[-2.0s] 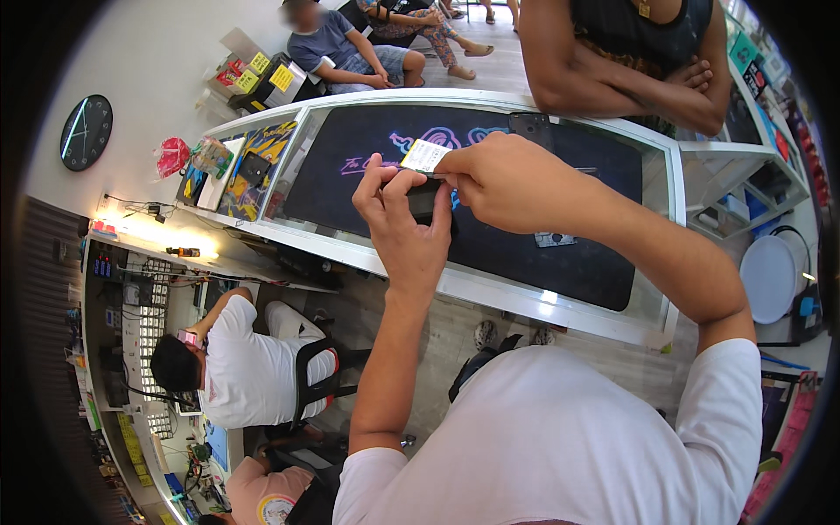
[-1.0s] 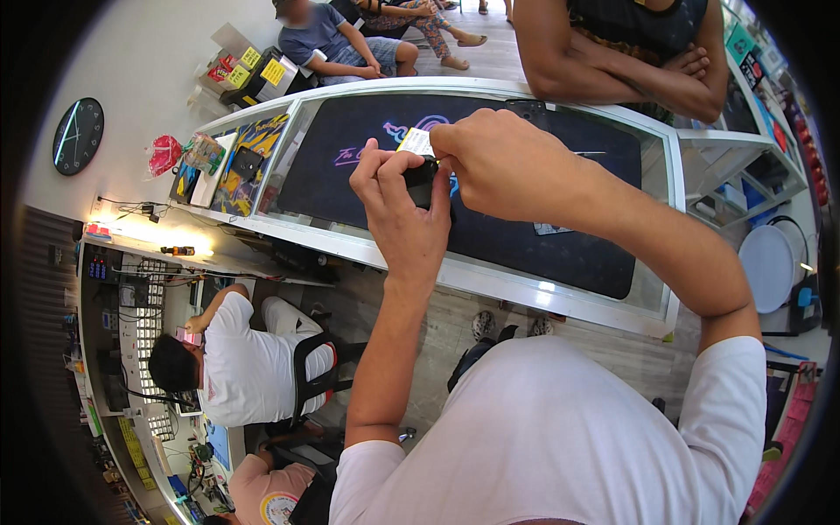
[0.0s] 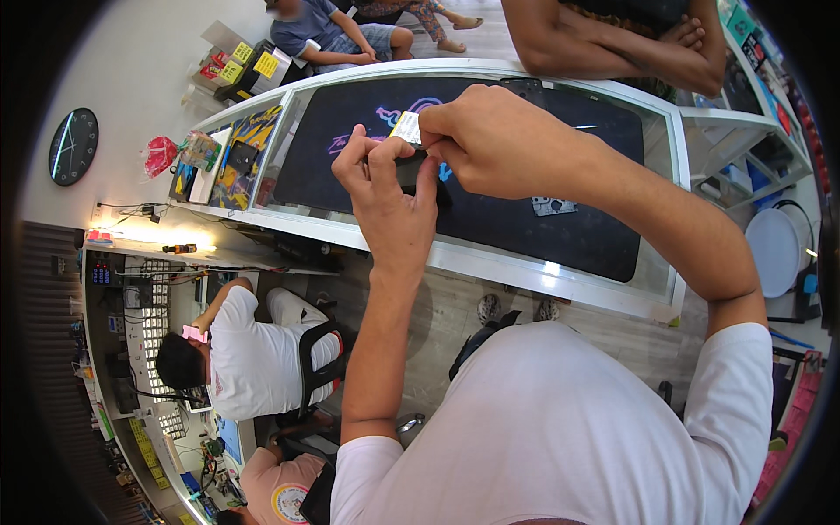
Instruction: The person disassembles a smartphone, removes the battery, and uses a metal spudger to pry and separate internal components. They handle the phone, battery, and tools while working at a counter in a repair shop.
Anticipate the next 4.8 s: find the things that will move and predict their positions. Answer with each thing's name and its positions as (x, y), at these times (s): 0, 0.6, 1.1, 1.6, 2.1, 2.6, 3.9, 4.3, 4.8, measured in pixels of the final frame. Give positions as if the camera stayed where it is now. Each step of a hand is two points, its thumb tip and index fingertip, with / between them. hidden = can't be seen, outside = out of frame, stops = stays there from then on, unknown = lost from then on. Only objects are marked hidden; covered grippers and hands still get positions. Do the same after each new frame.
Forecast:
opened black smartphone body: (408, 172) (408, 179) (407, 180) (402, 180) (401, 186) (408, 185) (404, 190) (403, 185) (405, 181)
metal spudger: hidden hidden hidden hidden hidden hidden (454, 170) (422, 164) (419, 160)
left hand: (428, 161)/(406, 147) (431, 163)/(409, 151) (428, 165)/(410, 155) (427, 166)/(400, 155) (433, 167)/(399, 160) (432, 168)/(412, 158) (418, 174)/(405, 166) (431, 171)/(394, 164) (438, 165)/(397, 154)
right hand: (453, 159)/(448, 150) (447, 168)/(442, 157) (443, 155)/(441, 156) (438, 155)/(441, 154) (442, 164)/(444, 161) (444, 157)/(444, 157) (446, 175)/(451, 167) (450, 171)/(455, 167) (451, 158)/(453, 156)

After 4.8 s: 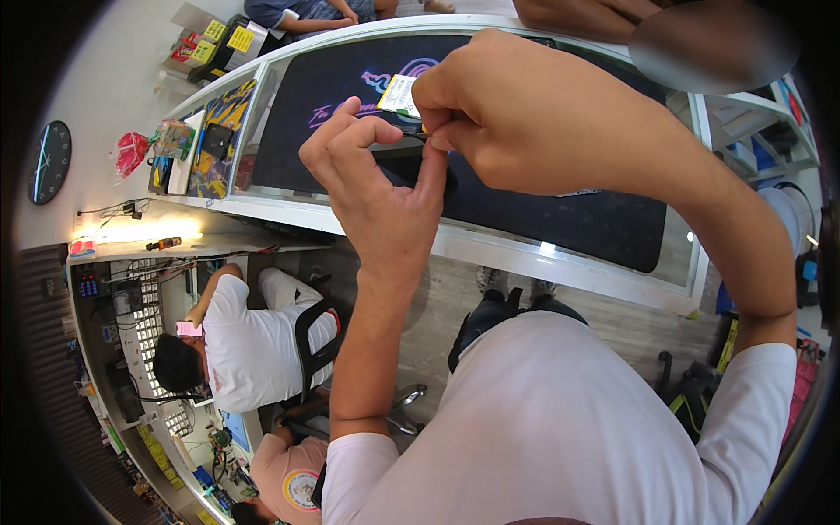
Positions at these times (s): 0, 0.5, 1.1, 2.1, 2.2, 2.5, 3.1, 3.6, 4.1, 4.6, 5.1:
opened black smartphone body: (402, 161) (406, 162) (408, 156) (417, 172) (418, 172) (420, 168) (412, 171) (412, 180) (414, 178) (419, 160) (418, 163)
metal spudger: (420, 135) (422, 138) (417, 145) (424, 164) (424, 164) (464, 147) (413, 160) (458, 159) (489, 193) (427, 156) (594, 85)
left hand: (441, 139)/(390, 128) (443, 145)/(399, 129) (395, 154)/(375, 121) (382, 151)/(380, 136) (381, 150)/(379, 135) (380, 141)/(380, 126) (387, 158)/(375, 129) (382, 164)/(380, 139) (383, 151)/(386, 134) (387, 136)/(390, 136) (384, 134)/(387, 137)
right hand: (461, 132)/(464, 130) (460, 142)/(460, 132) (460, 147)/(464, 143) (452, 165)/(466, 160) (451, 165)/(465, 159) (462, 161)/(452, 156) (451, 164)/(455, 162) (454, 172)/(441, 162) (455, 187)/(457, 184) (455, 188)/(463, 180) (568, 99)/(522, 94)

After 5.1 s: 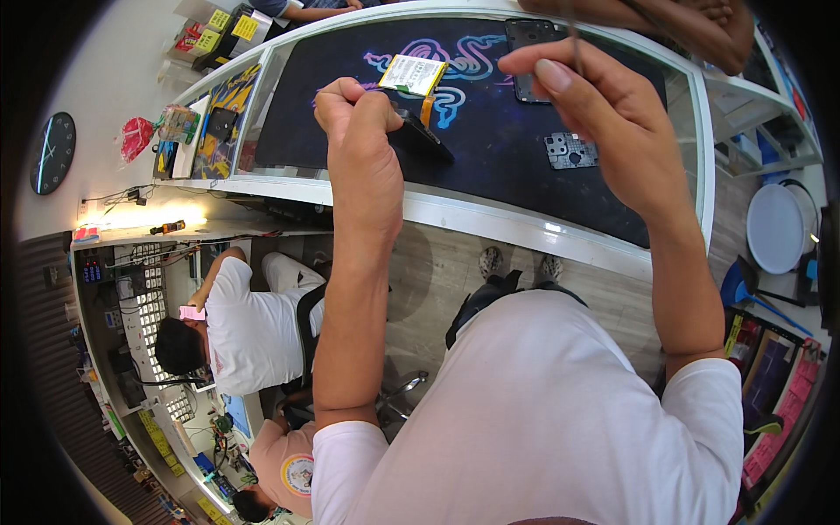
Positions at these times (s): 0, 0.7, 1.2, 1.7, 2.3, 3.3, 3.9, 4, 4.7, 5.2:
opened black smartphone body: (413, 133) (411, 138) (414, 140) (413, 139) (414, 139) (393, 149) (396, 146) stops
metal spudger: (576, 50) (529, 165) (491, 192) (489, 191) (481, 176) (509, 158) (515, 148) (517, 148) (520, 139) (517, 123)
left hand: (381, 106)/(384, 108) (380, 114)/(384, 115) (376, 112)/(379, 109) (379, 111)/(382, 104) (374, 101)/(378, 108) (432, 139)/(389, 122) (425, 131)/(399, 122) (425, 130)/(400, 122) (431, 124)/(398, 114) (430, 120)/(399, 116)
right hand: (550, 61)/(509, 62) (522, 177)/(508, 154) (490, 228)/(485, 190) (485, 228)/(485, 191) (490, 208)/(469, 171) (508, 176)/(478, 146) (512, 168)/(479, 143) (514, 163)/(482, 143) (518, 152)/(485, 131) (520, 139)/(489, 125)

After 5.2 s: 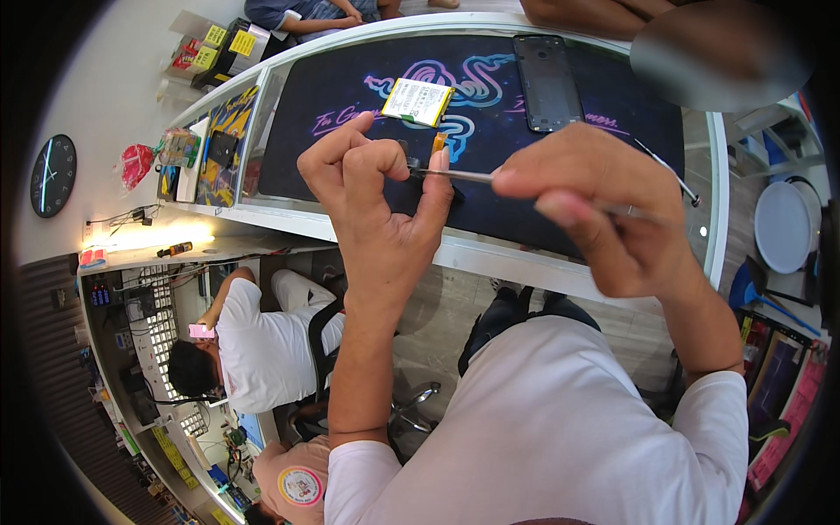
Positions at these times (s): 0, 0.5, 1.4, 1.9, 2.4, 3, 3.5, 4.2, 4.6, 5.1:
opened black smartphone body: (406, 188) (410, 180) (418, 177) (417, 175) (410, 174) (412, 162) (404, 181) (414, 191) (423, 184) (415, 187)
metal spudger: (538, 188) (561, 195) (492, 136) (478, 144) (480, 139) (494, 128) (531, 139) (500, 226) (486, 257) (502, 237)
left hand: (440, 162)/(406, 163) (448, 156)/(406, 157) (449, 163)/(414, 159) (448, 168)/(418, 155) (451, 166)/(393, 134) (466, 156)/(353, 110) (458, 184)/(339, 139) (479, 183)/(369, 145) (495, 179)/(375, 137) (492, 177)/(367, 140)
right hand: (541, 207)/(507, 189) (584, 209)/(549, 166) (445, 169)/(436, 145) (442, 173)/(442, 154) (445, 169)/(447, 148) (454, 160)/(448, 133) (552, 177)/(510, 114) (475, 231)/(446, 199) (473, 242)/(425, 214) (468, 231)/(434, 202)

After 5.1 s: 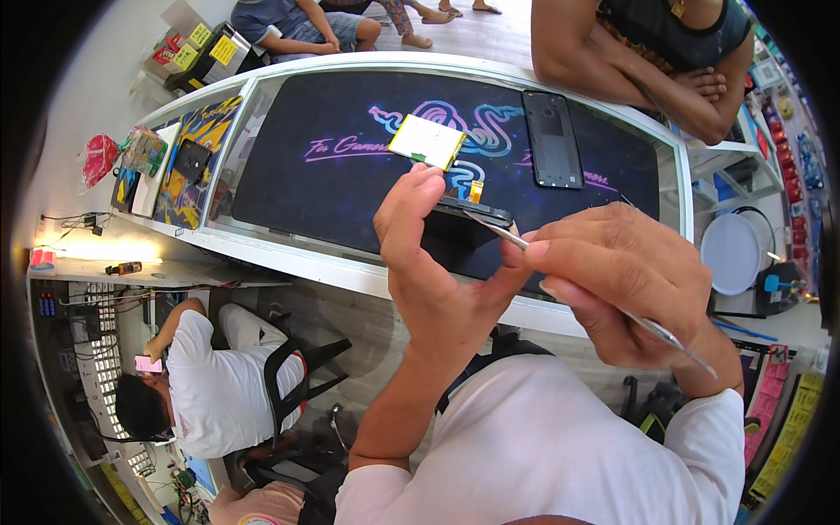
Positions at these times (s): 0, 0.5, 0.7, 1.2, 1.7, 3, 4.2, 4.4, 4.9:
opened black smartphone body: (466, 235) (469, 233) (470, 236) (462, 246) (460, 229) (485, 205) (469, 210) (470, 209) (464, 205)
metal spudger: (591, 289) (570, 299) (594, 282) (602, 247) (629, 274) (585, 111) (562, 185) (555, 181) (538, 170)
left hand: (531, 230)/(431, 179) (532, 232)/(438, 184) (525, 234)/(437, 191) (507, 242)/(430, 199) (497, 231)/(430, 179) (516, 218)/(465, 154) (501, 207)/(463, 154) (510, 210)/(462, 155) (515, 216)/(447, 146)
right hand: (546, 283)/(534, 256) (537, 287)/(527, 259) (548, 273)/(533, 249) (575, 245)/(551, 231) (605, 271)/(584, 251) (545, 193)/(540, 156) (532, 206)/(516, 184) (522, 207)/(508, 180) (523, 211)/(514, 187)

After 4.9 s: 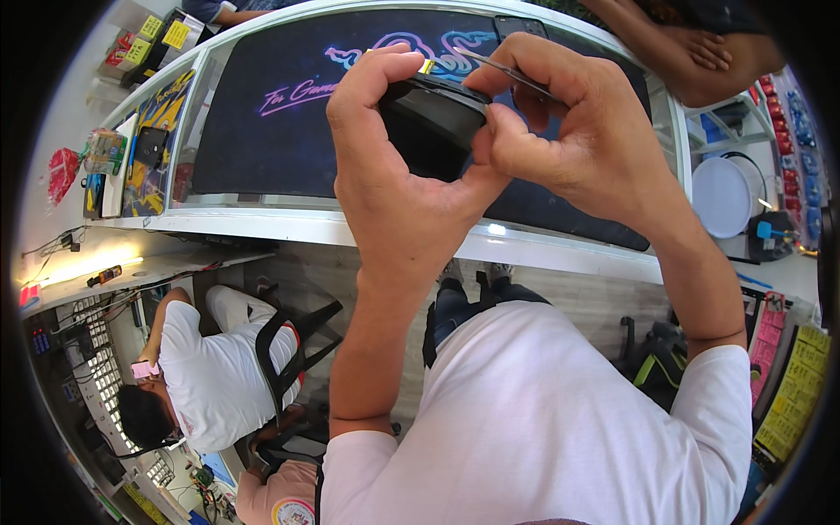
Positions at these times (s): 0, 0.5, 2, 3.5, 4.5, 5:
opened black smartphone body: (433, 123) (445, 128) (445, 120) (434, 123) (420, 90) (444, 119)
metal spudger: (518, 77) (482, 43) (546, 26) (661, 46) (638, 50) (666, 39)
left hand: (497, 133)/(405, 54) (499, 140)/(414, 58) (497, 134)/(403, 52) (509, 127)/(404, 50) (512, 113)/(399, 32) (497, 131)/(401, 51)
right hand: (505, 123)/(491, 100) (449, 93)/(441, 81) (500, 61)/(478, 46) (482, 94)/(472, 69) (459, 88)/(460, 71) (487, 75)/(484, 68)

